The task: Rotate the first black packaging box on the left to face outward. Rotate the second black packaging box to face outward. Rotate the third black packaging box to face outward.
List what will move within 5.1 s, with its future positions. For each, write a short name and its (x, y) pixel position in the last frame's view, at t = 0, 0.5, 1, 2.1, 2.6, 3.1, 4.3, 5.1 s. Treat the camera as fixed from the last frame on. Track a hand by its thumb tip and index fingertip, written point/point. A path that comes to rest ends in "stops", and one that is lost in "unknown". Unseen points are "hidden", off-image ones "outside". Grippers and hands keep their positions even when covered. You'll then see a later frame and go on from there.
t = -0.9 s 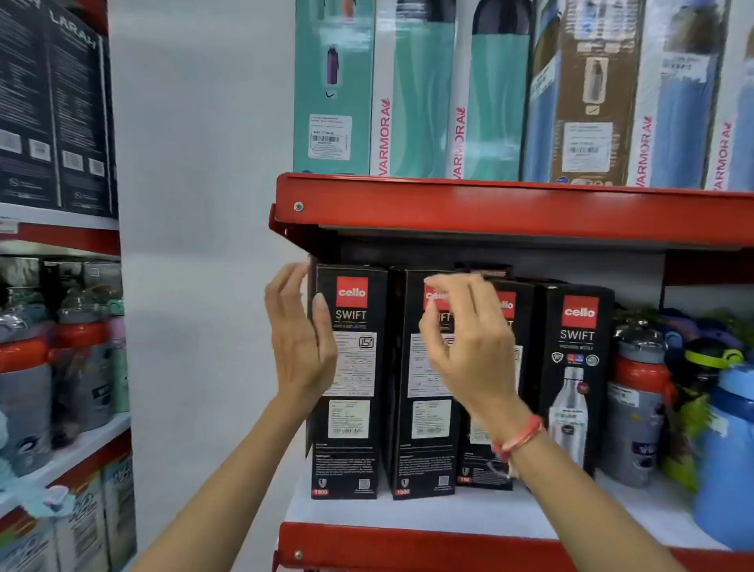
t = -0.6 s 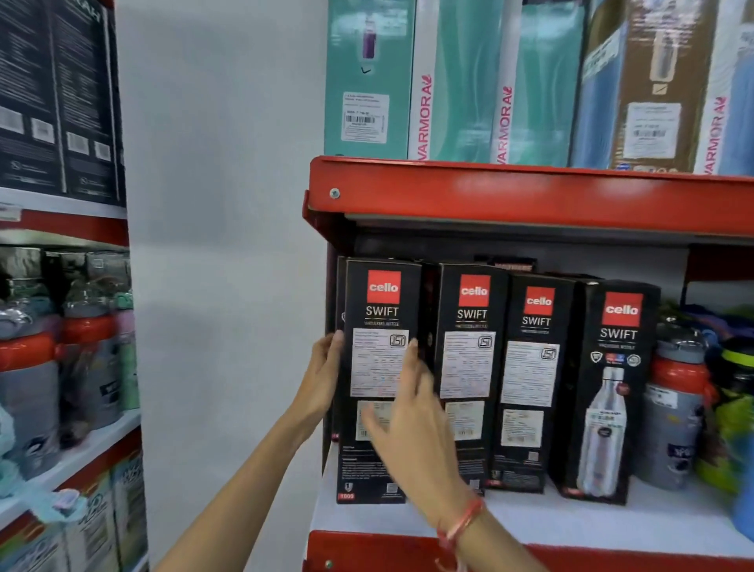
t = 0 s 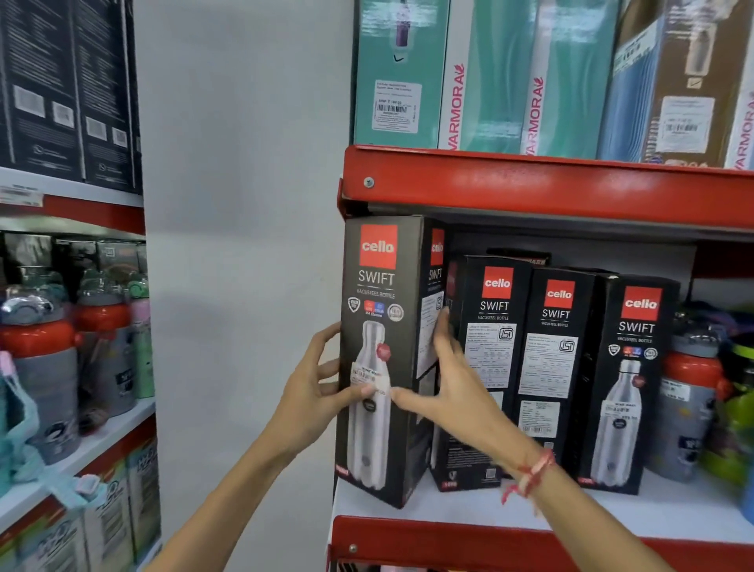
black Cello Swift bottle box: (386, 360) (392, 363) (395, 364) (401, 366) stops
black Cello Swift bottle box: (548, 372) (548, 372) (548, 372) (548, 372) (548, 372) (555, 376) (565, 380) (563, 375)
left hand: (371, 388)/(348, 328) (383, 391)/(354, 330) (375, 389)/(352, 354) (469, 387)/(442, 326) (454, 388)/(441, 330) (472, 389)/(477, 333) (552, 395)/(519, 338) (434, 390)/(422, 362)
right hand: (384, 390)/(444, 300) (407, 380)/(434, 311) (446, 364)/(511, 330) (501, 386)/(519, 312) (536, 356)/(539, 320) (517, 356)/(588, 306) (579, 367)/(605, 287) (477, 401)/(472, 369)

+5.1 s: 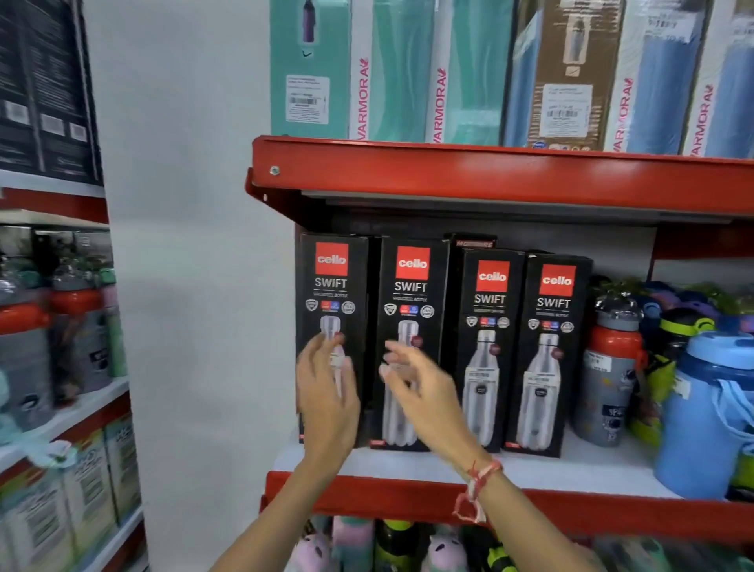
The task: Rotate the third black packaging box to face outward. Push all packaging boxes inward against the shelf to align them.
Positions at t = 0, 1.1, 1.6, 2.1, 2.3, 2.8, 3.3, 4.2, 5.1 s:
black Cello Swift bottle box: (331, 339) (316, 354) stops
black Cello Swift bottle box: (485, 350) (485, 350) (485, 350) (485, 350) (485, 350) (485, 350) (486, 349) (490, 367) (490, 367)
black Cello Swift bottle box: (549, 355) (549, 355) (549, 355) (549, 355) (549, 355) (549, 355) (549, 355) (549, 355) (562, 362)
left hand: (348, 359)/(341, 335) (252, 412)/(274, 375) (389, 399)/(370, 389) (343, 425)/(360, 421) (341, 437)/(359, 428) (463, 429)/(461, 410) (475, 392)/(454, 394) (489, 436)/(497, 450) (558, 412)/(518, 406)
right hand: (382, 368)/(383, 340) (336, 417)/(359, 377) (424, 390)/(432, 385) (446, 414)/(437, 409) (452, 421)/(440, 417) (516, 415)/(504, 405) (509, 401)/(500, 395) (565, 433)/(536, 429) (612, 407)/(576, 401)

